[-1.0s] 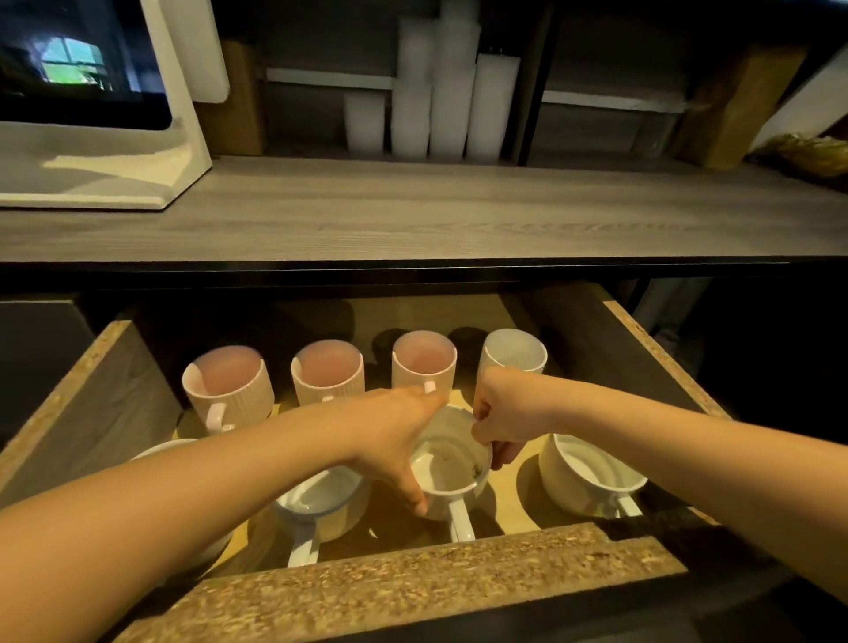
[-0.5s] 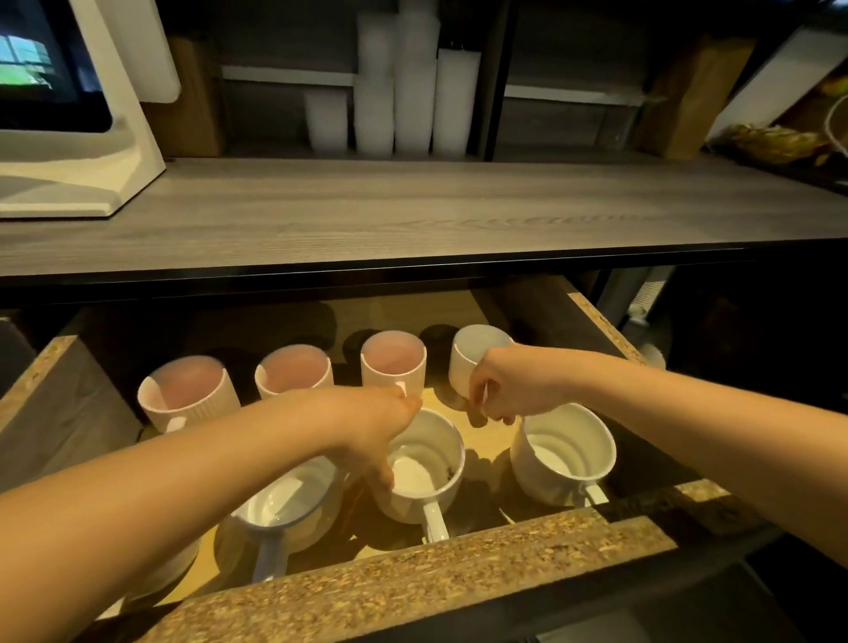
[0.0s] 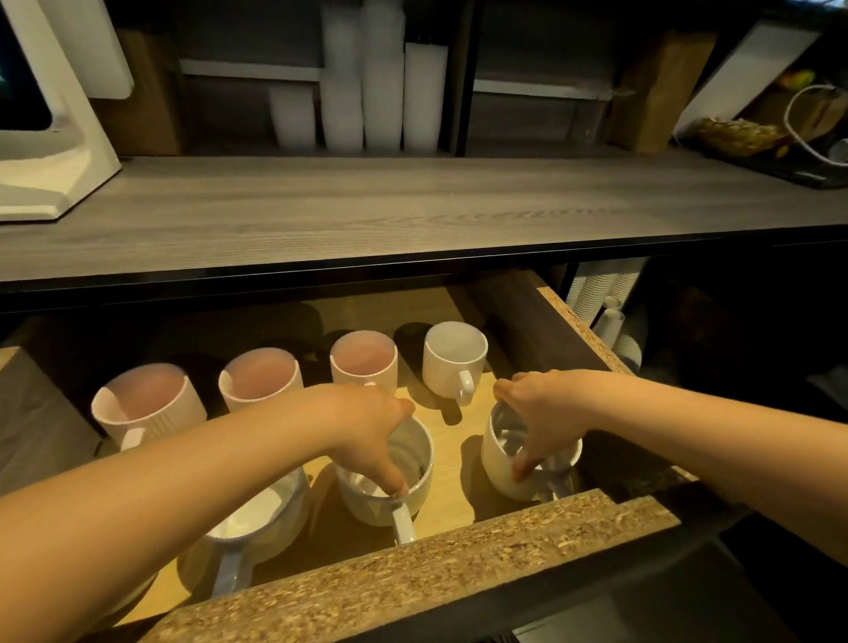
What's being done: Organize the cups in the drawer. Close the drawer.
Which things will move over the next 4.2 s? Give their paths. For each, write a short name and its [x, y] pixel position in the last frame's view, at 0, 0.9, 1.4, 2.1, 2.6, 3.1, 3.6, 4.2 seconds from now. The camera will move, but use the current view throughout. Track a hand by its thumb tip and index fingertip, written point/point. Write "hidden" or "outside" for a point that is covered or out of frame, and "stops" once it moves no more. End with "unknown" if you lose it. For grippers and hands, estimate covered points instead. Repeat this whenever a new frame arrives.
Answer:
wooden drawer with gray front: [331, 484] [331, 484] [329, 572] [327, 504] [327, 389] [322, 360] [319, 342] [317, 326]
wide white mug: [386, 475] [368, 516] [368, 516] [368, 516] [368, 516] [368, 516] hidden hidden
wide white mug: [529, 452] [502, 474] outside outside hidden hidden hidden hidden
left hand: [410, 483]/[421, 406] [389, 458]/[393, 405] [304, 591]/[300, 521] [293, 492]/[257, 489] [299, 385]/[271, 323] [308, 344]/[258, 251] [301, 326]/[266, 270] [308, 255]/[283, 245]
right hand: [504, 474]/[487, 401] [442, 445]/[437, 382] [371, 558]/[371, 530] [367, 489]/[404, 479] [336, 380]/[349, 300] [330, 346]/[362, 249] [332, 321]/[358, 262] [327, 237]/[351, 243]

